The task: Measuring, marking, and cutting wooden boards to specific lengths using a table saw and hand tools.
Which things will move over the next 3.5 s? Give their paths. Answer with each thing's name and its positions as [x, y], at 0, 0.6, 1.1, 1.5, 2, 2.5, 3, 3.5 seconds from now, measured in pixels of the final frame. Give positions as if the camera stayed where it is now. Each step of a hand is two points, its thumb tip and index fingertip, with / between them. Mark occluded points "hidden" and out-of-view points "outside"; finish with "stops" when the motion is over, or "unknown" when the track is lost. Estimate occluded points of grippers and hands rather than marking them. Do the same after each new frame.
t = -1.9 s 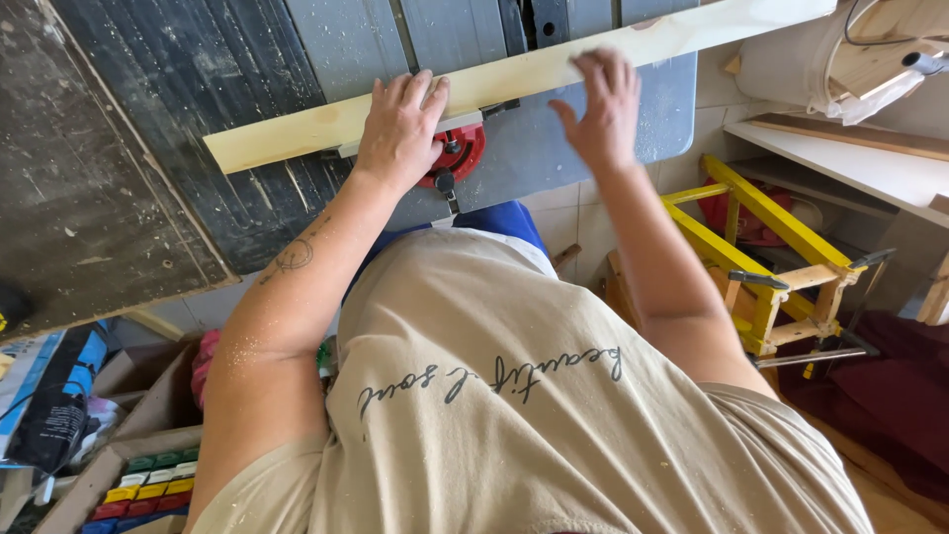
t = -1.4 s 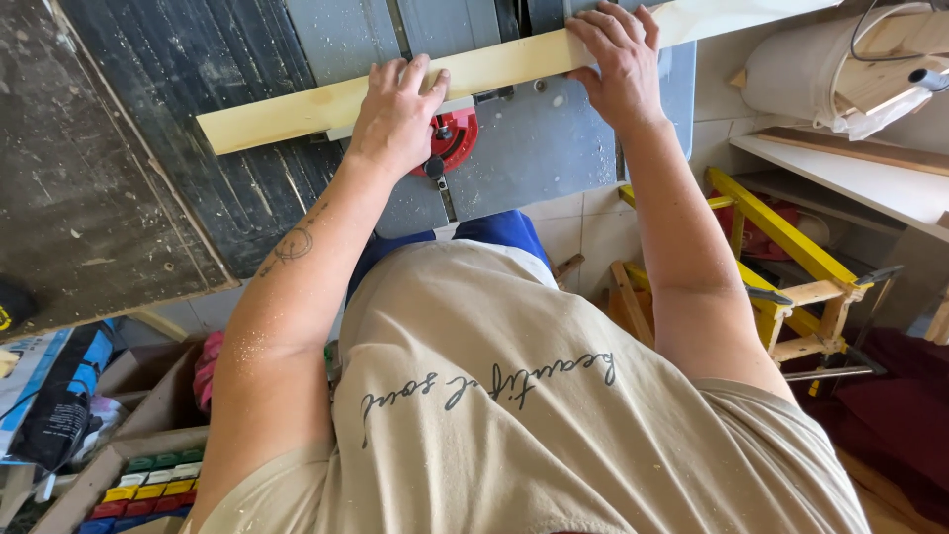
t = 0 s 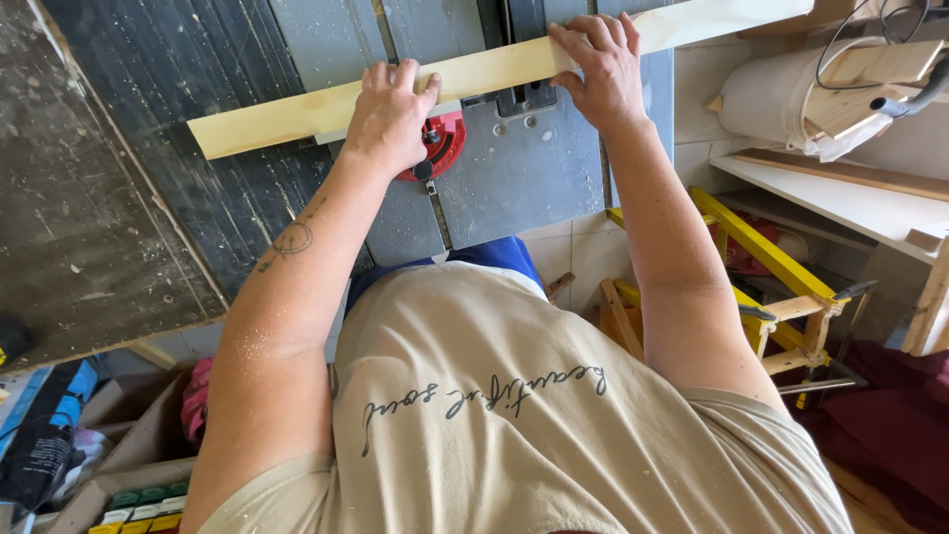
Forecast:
pale wooden board (cut to a short length): [497, 68] [478, 57] [471, 49] [462, 39] [341, 117] [315, 209] [373, 163] [234, 189]
pale wooden board offcut: hidden hidden hidden hidden [627, 125] [505, 197] [53, 268] [39, 308]
red miter gauge: [432, 142] [428, 130] [428, 123] [425, 114] [434, 150] [428, 195] stops
left hand: [408, 130]/[432, 78] [410, 123]/[428, 64] [408, 115]/[425, 54] [406, 106]/[422, 44] [421, 151]/[429, 88] [401, 318]/[377, 280] [151, 340]/[112, 343] [127, 360]/[54, 357]
right hand: [548, 74]/[552, 23] [540, 60]/[550, 10] [538, 55]/outside [535, 36]/outside [572, 122]/[582, 78] [355, 309]/[349, 300] [331, 201]/[281, 163] [180, 159]/[189, 126]

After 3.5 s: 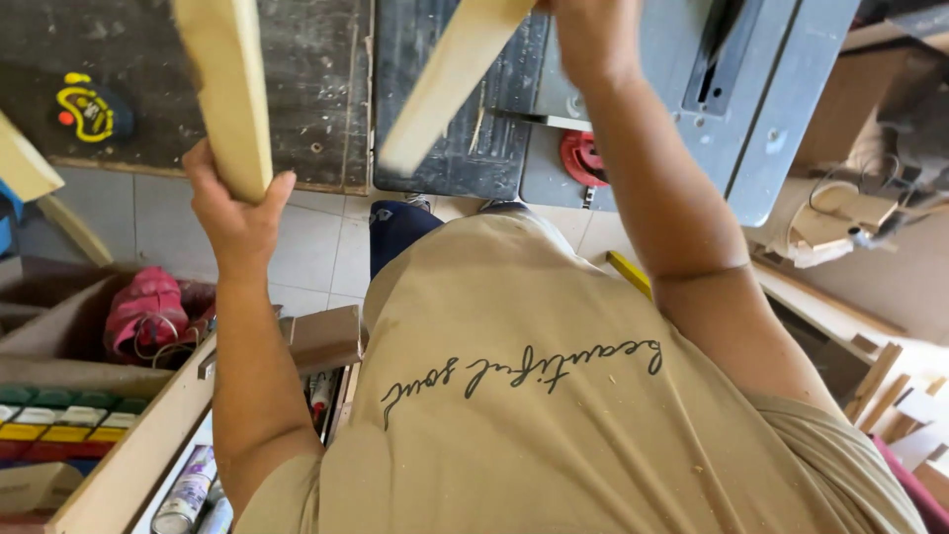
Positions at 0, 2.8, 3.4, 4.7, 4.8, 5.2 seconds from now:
pale wooden board (cut to a short length): [467, 56] [360, 103] outside [580, 64] [577, 62] [576, 47]
pale wooden board offcut: [227, 82] [196, 95] [248, 6] stops
red miter gauge: [584, 154] [584, 154] [584, 154] [605, 122] [604, 121] [607, 108]
left hand: [288, 178]/[222, 140] [187, 130]/[187, 96] [462, 22]/outside [620, 116]/[628, 73] [619, 112]/[625, 71] [623, 92]/[628, 57]
right hand: outside [425, 15]/[422, 4] [499, 156]/[489, 153] [582, 161]/[603, 135] [583, 159]/[603, 134] [584, 146]/[605, 120]

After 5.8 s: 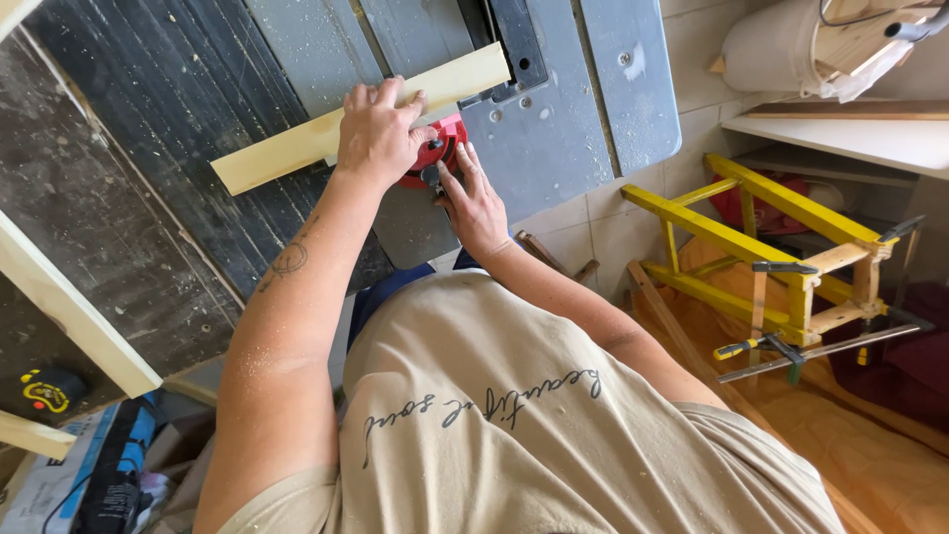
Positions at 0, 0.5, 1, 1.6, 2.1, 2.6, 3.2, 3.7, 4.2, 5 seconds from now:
pale wooden board (cut to a short length): [363, 119] [351, 114] [347, 110] [339, 99] [330, 90] [347, 112] [342, 103] [338, 94] [330, 86] [312, 173]
red miter gauge: [434, 148] [430, 141] [427, 137] [424, 124] [420, 116] [429, 139] [425, 133] [421, 125] [418, 116] [444, 173]
left hand: [435, 128]/[421, 96] [432, 119]/[416, 86] [432, 113]/[413, 80] [427, 95]/[408, 66] [427, 85]/[400, 67] [430, 110]/[413, 78] [427, 104]/[411, 70] [425, 94]/[407, 63] [422, 84]/[401, 50] [291, 177]/[291, 145]
right hand: [438, 194]/[439, 163] [434, 186]/[434, 158] [434, 181]/[434, 156] [434, 168]/[431, 145] [432, 159]/[425, 131] [437, 181]/[436, 157] [429, 174]/[433, 155] [429, 166]/[431, 147] [426, 158]/[425, 136] [460, 214]/[466, 187]

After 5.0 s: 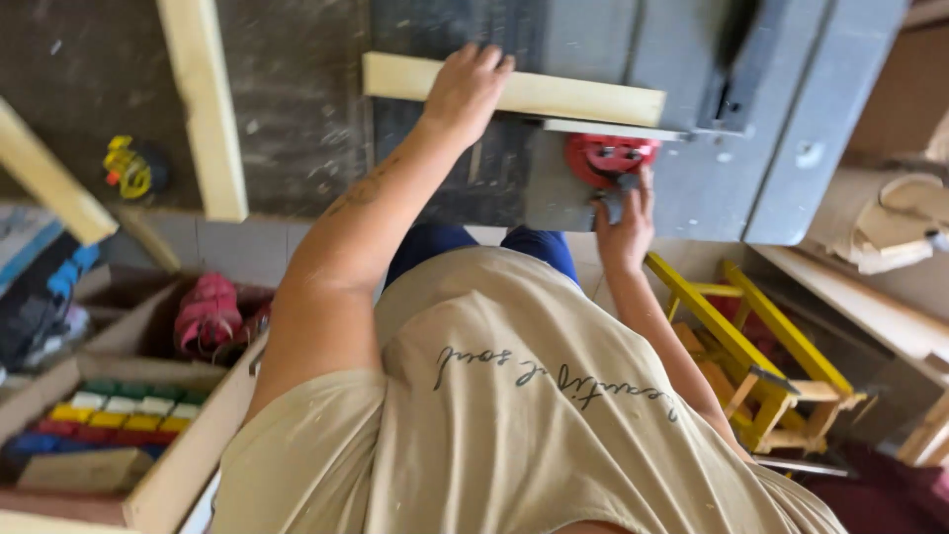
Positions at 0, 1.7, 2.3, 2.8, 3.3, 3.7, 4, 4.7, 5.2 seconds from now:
pale wooden board (cut to a short length): [513, 92] hidden outside outside outside hidden hidden hidden hidden
red miter gauge: [611, 157] [596, 150] [596, 150] [596, 150] [596, 150] [596, 150] [596, 150] [611, 205] [605, 210]
long knotty pine board: hidden outside outside outside outside outside outside [524, 189] [571, 179]
right hand: [599, 199]/[622, 179] [343, 180]/[341, 165] [304, 155]/[298, 139] [301, 173]/[301, 162] [310, 174]/[311, 166] [364, 180]/[364, 173] [496, 194]/[506, 193] [597, 211]/[611, 214] [586, 225]/[613, 213]

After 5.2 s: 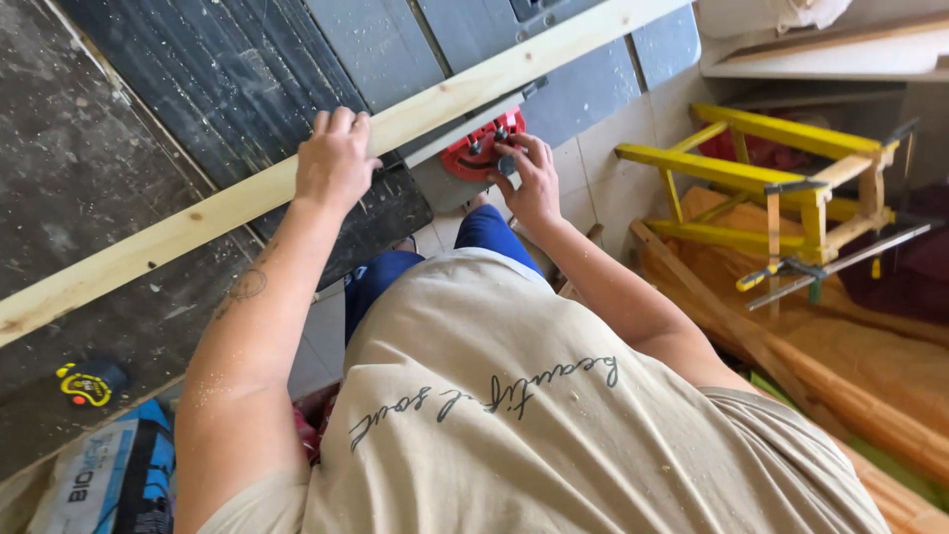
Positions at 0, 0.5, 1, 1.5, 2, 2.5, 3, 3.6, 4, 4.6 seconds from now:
red miter gauge: [483, 147] [486, 137] [480, 130] [484, 128] [479, 119] [473, 109] [474, 103] [469, 98] [471, 96] [471, 89]
long knotty pine board: [334, 159] [462, 68] [494, 45] [471, 59] [503, 8] outside [449, 15] outside outside outside
left hand: [373, 162]/[363, 119] [390, 143]/[401, 108] [403, 120]/[405, 91] [463, 117]/[429, 76] [404, 102]/[416, 65] [352, 132]/[379, 64] [340, 142]/[347, 89] [463, 97]/[424, 37] [435, 90]/[433, 41] [441, 85]/[429, 45]
right hand: [484, 170]/[496, 144] [494, 171]/[498, 142] [487, 161]/[494, 128] [488, 159]/[494, 126] [484, 155]/[490, 117] [481, 149]/[483, 109] [480, 152]/[482, 104] [476, 145]/[478, 97] stops

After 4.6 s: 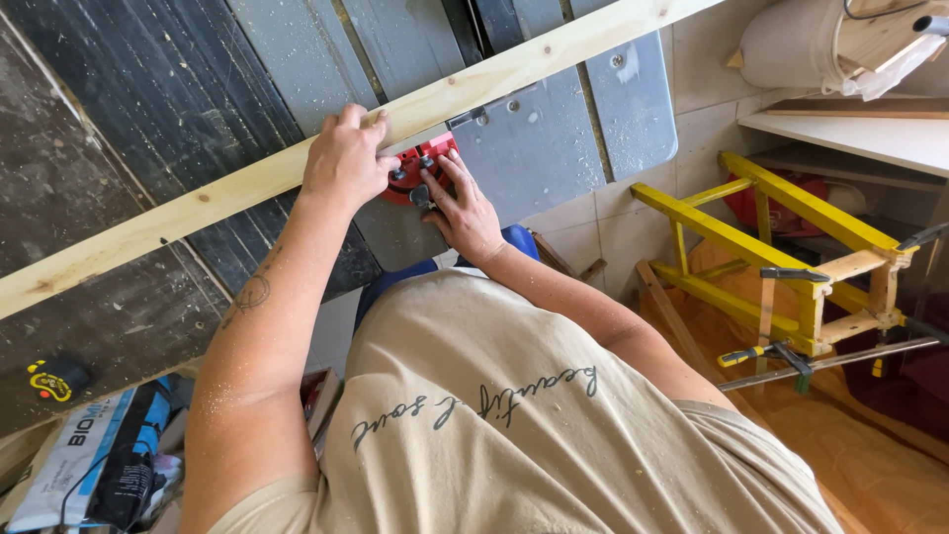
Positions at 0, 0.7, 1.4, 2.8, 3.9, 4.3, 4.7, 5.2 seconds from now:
red miter gauge: [417, 168] [416, 165] [415, 159] [412, 146] [408, 138] [404, 129] [400, 115] [396, 112]
long knotty pine board: [341, 145] [344, 139] [340, 132] [325, 128] [322, 116] [314, 106] [314, 90] [308, 87]
left hand: [389, 159]/[382, 119] [389, 158]/[376, 117] [408, 145]/[402, 104] [406, 129]/[402, 94] [403, 118]/[395, 79] [398, 108]/[393, 68] [390, 92]/[386, 53] [389, 96]/[379, 55]
right hand: [416, 216]/[420, 170] [415, 213]/[418, 169] [417, 203]/[417, 161] [416, 195]/[415, 151] [412, 184]/[413, 139] [410, 176]/[408, 130] [406, 164]/[402, 115] [586, 7]/outside

